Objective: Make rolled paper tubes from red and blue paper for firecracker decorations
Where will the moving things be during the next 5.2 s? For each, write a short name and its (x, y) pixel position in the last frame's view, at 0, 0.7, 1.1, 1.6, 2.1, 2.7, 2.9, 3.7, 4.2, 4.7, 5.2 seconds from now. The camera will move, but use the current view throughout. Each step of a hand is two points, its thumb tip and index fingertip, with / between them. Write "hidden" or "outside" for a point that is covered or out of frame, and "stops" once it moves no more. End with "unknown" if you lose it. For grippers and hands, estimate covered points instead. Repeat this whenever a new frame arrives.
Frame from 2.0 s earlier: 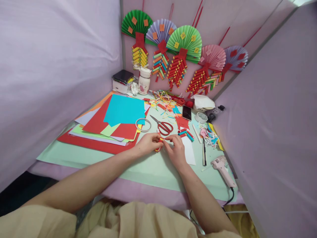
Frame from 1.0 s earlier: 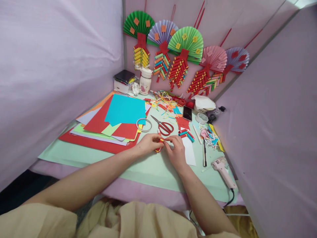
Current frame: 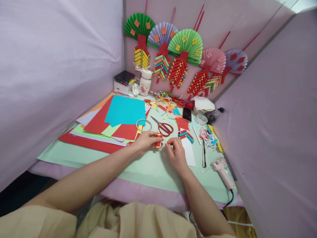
red paper tube with yellow bands: (159, 141) (160, 140) (161, 142) (163, 146) (164, 147) (164, 148) (163, 149) (165, 150) (164, 147) (164, 147) (167, 144)
left hand: (164, 139)/(162, 138) (166, 138)/(163, 137) (165, 140)/(165, 139) (166, 144)/(169, 142) (166, 143)/(168, 143) (164, 143)/(170, 144) (165, 144)/(168, 146) (166, 143)/(168, 144) (166, 141)/(167, 144) (165, 142)/(167, 143) (168, 147)/(171, 146)
right hand: (168, 144)/(168, 146) (223, 127)/(222, 132) (166, 155)/(175, 125) (158, 155)/(169, 129) (160, 157)/(172, 131) (160, 160)/(173, 134) (160, 161)/(173, 134) (160, 162)/(173, 136) (161, 159)/(172, 135) (162, 160)/(170, 137) (163, 155)/(173, 134)

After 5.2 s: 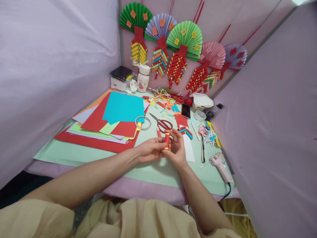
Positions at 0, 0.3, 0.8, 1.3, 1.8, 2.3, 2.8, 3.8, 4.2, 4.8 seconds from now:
red paper tube with yellow bands: (167, 141) (167, 142) (164, 141) (164, 141) (161, 139) (161, 135) (159, 138) (162, 148) stops
white rolling stick: (196, 131) (196, 131) (196, 131) (195, 130) (190, 123) (175, 134) (171, 140) (168, 149) stops
left hand: (168, 144)/(171, 142) (167, 143)/(170, 143) (166, 138)/(168, 138) (165, 139)/(167, 136) (165, 139)/(165, 133) (157, 135)/(162, 128) (160, 139)/(164, 139) (162, 148)/(163, 150) (163, 147)/(162, 150) (159, 151)/(163, 149)
right hand: (163, 152)/(173, 131) (163, 154)/(172, 131) (161, 154)/(169, 131) (198, 132)/(199, 131) (195, 130)/(193, 131) (185, 137)/(183, 136) (180, 142)/(178, 142) (169, 150)/(168, 152) stops

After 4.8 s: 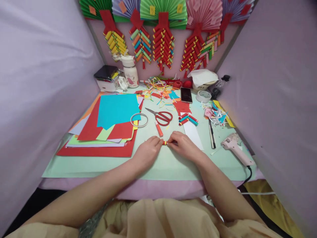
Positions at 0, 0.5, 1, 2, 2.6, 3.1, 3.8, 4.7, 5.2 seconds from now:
red paper tube with yellow bands: (163, 143) (159, 142) (159, 141) (158, 142) (157, 145) (158, 143) (158, 139) (175, 132) (173, 138)
white rolling stick: (167, 143) (167, 142) (167, 142) (166, 141) (165, 145) (166, 143) (171, 141) (201, 118) (201, 118)
left hand: (159, 147)/(165, 143) (149, 140)/(149, 142) (148, 139)/(148, 144) (153, 140)/(156, 141) (146, 143)/(145, 149) (146, 141)/(146, 147) (154, 138)/(157, 138) (177, 136)/(178, 133) (179, 141)/(176, 137)
right hand: (169, 143)/(170, 146) (170, 143)/(170, 146) (169, 142)/(171, 145) (167, 142)/(169, 144) (167, 144)/(170, 148) (168, 142)/(170, 147) (182, 141)/(181, 144) (215, 129)/(214, 129) (186, 147)/(183, 141)

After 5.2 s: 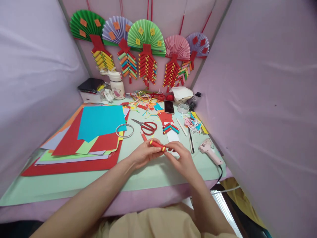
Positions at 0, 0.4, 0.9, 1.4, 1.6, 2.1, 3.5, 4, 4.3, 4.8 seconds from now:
red paper tube with yellow bands: (157, 145) (159, 151) (163, 153) (157, 143) (158, 142) stops
pink hot glue gun: (209, 150) (209, 150) (209, 150) (207, 146) (207, 148) (204, 139) (176, 147) stops
left hand: (162, 148)/(160, 145) (165, 155)/(162, 152) (166, 156)/(166, 154) (159, 141)/(160, 140) (158, 143)/(160, 139) (157, 142)/(158, 139) (158, 143)/(159, 141) (158, 143)/(159, 140) (157, 142)/(158, 139) (157, 142)/(156, 141)
right hand: (168, 153)/(165, 148) (169, 154)/(166, 154) (171, 156)/(171, 159) (202, 149)/(207, 145) (205, 152)/(211, 148) (205, 142)/(198, 140) (176, 149)/(174, 155) (176, 150)/(174, 157) stops

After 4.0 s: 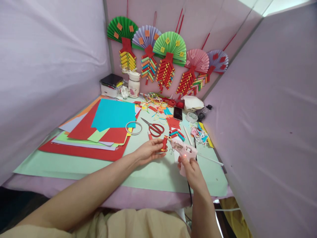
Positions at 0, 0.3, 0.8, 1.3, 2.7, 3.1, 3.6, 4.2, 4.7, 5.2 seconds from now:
red paper tube with yellow bands: (164, 143) (164, 143) (164, 143) (165, 143) (166, 146) (165, 146) (165, 145) (178, 148) (185, 140) (183, 139)
pink hot glue gun: (185, 153) (184, 153) (185, 153) (213, 155) (187, 154) (187, 153) (208, 150) (215, 160) stops
left hand: (165, 145)/(166, 143) (164, 144)/(165, 142) (164, 145)/(163, 143) (165, 145)/(167, 143) (166, 147)/(168, 145) (166, 147)/(166, 145) (166, 147)/(168, 145) (179, 150)/(181, 148) (179, 154)/(181, 149) (178, 166)/(180, 160)
right hand: (181, 156)/(178, 162) (180, 157)/(177, 163) (181, 156)/(179, 163) (207, 158)/(203, 161) (184, 158)/(182, 166) (184, 158)/(183, 165) (205, 157)/(205, 153) (205, 157)/(198, 157) (187, 144)/(187, 142) (185, 140)/(184, 141)

